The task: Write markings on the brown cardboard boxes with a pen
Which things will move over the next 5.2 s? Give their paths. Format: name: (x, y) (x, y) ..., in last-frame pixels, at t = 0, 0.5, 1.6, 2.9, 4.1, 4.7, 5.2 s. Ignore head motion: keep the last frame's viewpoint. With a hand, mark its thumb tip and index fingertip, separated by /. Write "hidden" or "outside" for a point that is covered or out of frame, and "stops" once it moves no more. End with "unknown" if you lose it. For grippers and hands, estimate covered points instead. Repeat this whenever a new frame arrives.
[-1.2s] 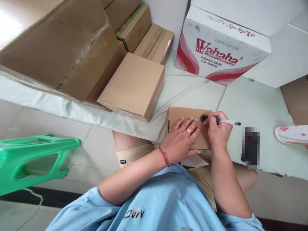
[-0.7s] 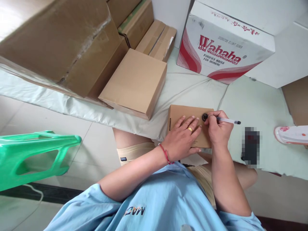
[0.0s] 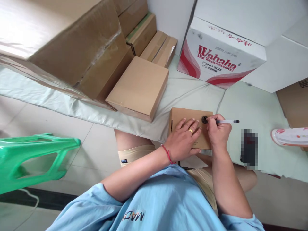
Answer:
pen with black grip: (223, 121) (228, 122) (226, 120) (227, 122) (229, 131) stops
black smartphone: (249, 149) (249, 149) (249, 149) (249, 149) (246, 148) (225, 148) (210, 135)
left hand: (200, 150)/(200, 129) (199, 149)/(199, 130) (200, 149)/(199, 130) (199, 149)/(199, 130) (197, 148)/(198, 130) (197, 148)/(198, 131) (194, 143)/(195, 131)
right hand: (209, 118)/(207, 122) (215, 118)/(212, 119) (214, 116)/(212, 117) (214, 117)/(212, 119) (236, 146)/(249, 150) (217, 150)/(231, 149) (198, 140)/(216, 136)

